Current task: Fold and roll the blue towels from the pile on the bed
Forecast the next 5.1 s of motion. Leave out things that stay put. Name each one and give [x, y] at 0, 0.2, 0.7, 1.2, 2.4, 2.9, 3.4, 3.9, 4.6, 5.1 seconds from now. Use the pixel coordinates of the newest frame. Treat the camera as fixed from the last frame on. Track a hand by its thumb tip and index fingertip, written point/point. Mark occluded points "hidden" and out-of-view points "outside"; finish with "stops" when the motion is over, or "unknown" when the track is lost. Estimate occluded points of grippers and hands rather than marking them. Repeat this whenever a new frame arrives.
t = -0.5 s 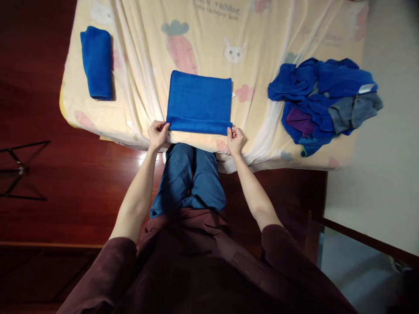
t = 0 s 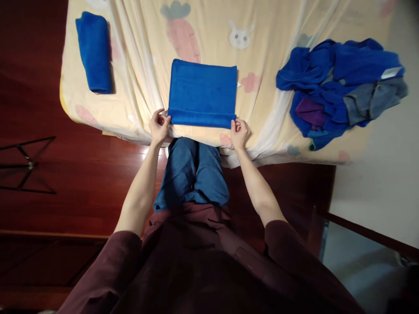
blue towel: [203, 94] [203, 95] [204, 94] [203, 95] [204, 100] [204, 100] [204, 100] [204, 103] [204, 111] [204, 110]
left hand: [172, 115]/[166, 109] [169, 115]/[162, 105] [181, 128]/[177, 115] [176, 119]/[175, 111] [171, 114]/[167, 113] [168, 112]/[166, 106] [181, 122]/[176, 107] [172, 112]/[170, 110] [171, 110]/[165, 107] [172, 113]/[175, 110]
right hand: [234, 120]/[234, 121] [238, 121]/[238, 120] [225, 128]/[226, 119] [228, 130]/[227, 117] [238, 121]/[238, 117] [238, 123]/[236, 114] [227, 128]/[229, 114] [234, 123]/[232, 119] [239, 122]/[240, 114] [233, 124]/[228, 116]

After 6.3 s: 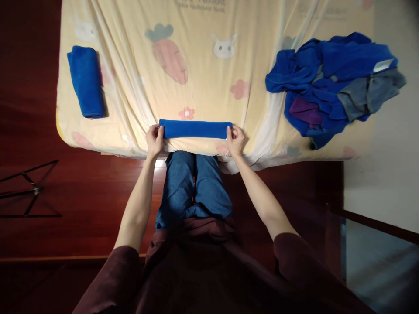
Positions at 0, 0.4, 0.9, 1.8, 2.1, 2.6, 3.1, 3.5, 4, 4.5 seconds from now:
blue towel: [196, 129] [196, 128] [198, 127] [198, 123] [199, 125] [159, 116] [102, 77] [116, 91] [95, 82] [95, 82]
left hand: [163, 124]/[163, 129] [163, 126]/[162, 127] [171, 127]/[173, 137] [168, 118]/[160, 125] [180, 136]/[171, 125] [94, 123]/[84, 108] outside [28, 64]/[20, 51] [104, 148]/[98, 127] [127, 115]/[132, 115]
right hand: [229, 127]/[228, 127] [227, 129]/[230, 127] [223, 133]/[231, 126] [222, 135]/[229, 123] [216, 145]/[216, 130] [170, 146]/[168, 140] [112, 122]/[116, 120] [122, 126]/[123, 123] [142, 141]/[149, 125] [184, 184]/[177, 184]

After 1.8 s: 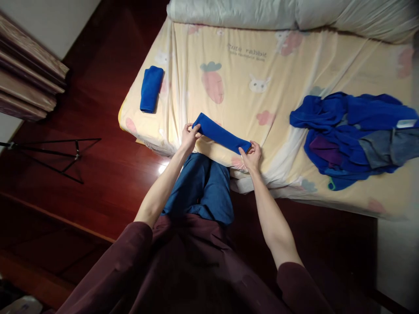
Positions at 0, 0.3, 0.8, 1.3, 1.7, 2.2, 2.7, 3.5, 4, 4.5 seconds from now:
blue towel: [221, 135] [223, 136] [193, 120] [162, 85] [167, 96] [156, 88] stops
grey towel: [389, 148] [389, 148] [389, 148] [389, 148] [389, 148] [389, 148] [389, 148] [389, 148] [394, 136] outside
left hand: [201, 121]/[193, 126] [209, 131]/[205, 123] [161, 106]/[157, 97] [120, 55]/[118, 50] [133, 68]/[131, 61] [154, 126]/[158, 112] [170, 113]/[173, 115] [181, 197]/[189, 186] [181, 195]/[187, 189] [181, 197]/[187, 190]
right hand: [240, 148]/[250, 141] [233, 155]/[236, 142] [194, 145]/[194, 140] [158, 116]/[161, 115] [162, 121]/[164, 119] [174, 134]/[184, 124] [196, 179]/[190, 177] [361, 160]/[380, 152] [407, 142]/[402, 140] outside

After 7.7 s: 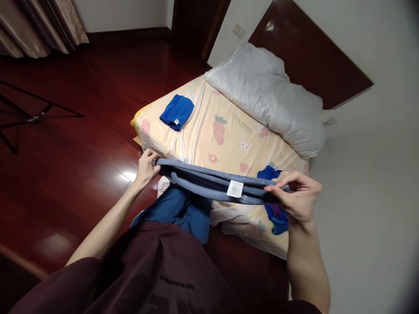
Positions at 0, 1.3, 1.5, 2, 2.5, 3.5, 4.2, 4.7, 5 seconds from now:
grey towel: [213, 184] [174, 184] [163, 182] [157, 177] [175, 174] [217, 177] [266, 150] [232, 154] [223, 161]
left hand: [158, 165]/[161, 161] [75, 155]/[68, 155] [53, 150]/[46, 152] [46, 140]/[41, 140] [60, 128]/[55, 122] unknown
right hand: [258, 183]/[274, 187] [253, 191]/[258, 185] [248, 184]/[256, 186] [237, 178]/[240, 176] [258, 178]/[258, 183] [322, 230]/[321, 227] [335, 191]/[338, 193] [260, 198]/[265, 199] [251, 205]/[256, 206]

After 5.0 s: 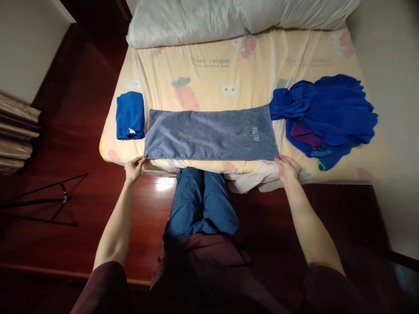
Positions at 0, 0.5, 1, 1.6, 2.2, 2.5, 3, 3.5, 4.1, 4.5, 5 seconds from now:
left hand: [145, 158]/[146, 157] [145, 162]/[145, 164] [155, 134]/[155, 132] [159, 111]/[155, 111] [155, 105]/[152, 104] [172, 113]/[168, 103] [179, 119]/[171, 114] [181, 128]/[176, 121] [164, 147]/[159, 138] [167, 132]/[163, 126] [167, 119]/[161, 118]
right hand: [274, 159]/[280, 157] [274, 161]/[278, 158] [265, 126]/[264, 118] [273, 109]/[276, 107] [274, 111]/[274, 109] [253, 113]/[254, 107] [247, 119]/[252, 111] [243, 127]/[249, 117] [263, 146]/[265, 136] stops

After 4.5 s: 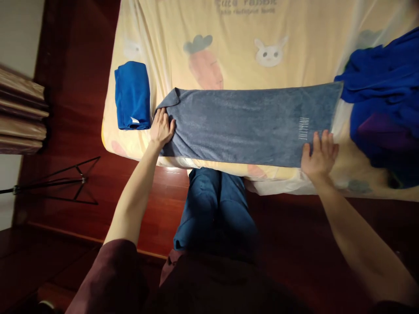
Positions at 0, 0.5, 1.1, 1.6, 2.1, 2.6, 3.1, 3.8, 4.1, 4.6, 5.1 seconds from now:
grey towel: [242, 126] [241, 123] [234, 126] stops
left hand: [177, 121]/[172, 111] [177, 102]/[170, 100] [184, 140]/[177, 123] [187, 127]/[180, 111] [177, 98]/[168, 91] [177, 184]/[167, 169] [212, 205]/[212, 193] [234, 173]/[232, 160] [240, 177]/[228, 157] [246, 172]/[234, 151] [246, 174]/[230, 152]
right hand: [307, 146]/[314, 130] [307, 147]/[316, 130] [306, 145]/[316, 133] [307, 146]/[316, 133] [308, 144]/[318, 131] [298, 148]/[311, 135] [216, 208]/[212, 204] [214, 211]/[212, 208] stops

